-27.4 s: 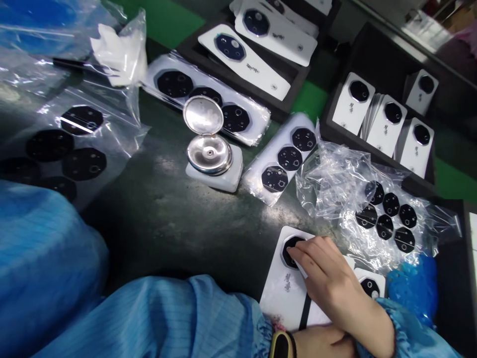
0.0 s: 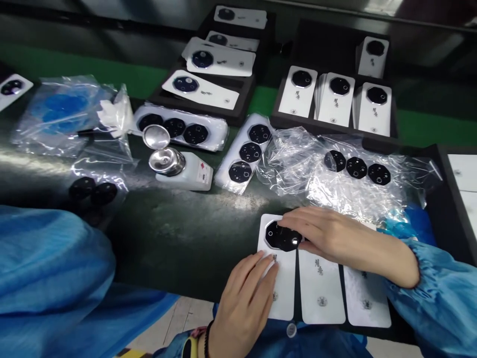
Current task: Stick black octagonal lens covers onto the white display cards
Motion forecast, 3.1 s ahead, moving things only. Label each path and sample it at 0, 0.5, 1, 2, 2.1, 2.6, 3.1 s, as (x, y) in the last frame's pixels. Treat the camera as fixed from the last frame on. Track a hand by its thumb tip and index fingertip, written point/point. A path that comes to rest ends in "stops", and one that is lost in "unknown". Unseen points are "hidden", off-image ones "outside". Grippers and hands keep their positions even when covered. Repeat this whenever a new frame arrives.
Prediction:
black octagonal lens cover: (287, 237) (277, 234) stops
left hand: (267, 279)/(278, 264) (264, 267)/(271, 252) stops
right hand: (300, 228)/(278, 222) (286, 226)/(265, 221) (281, 227)/(264, 230) (282, 227)/(263, 231) stops

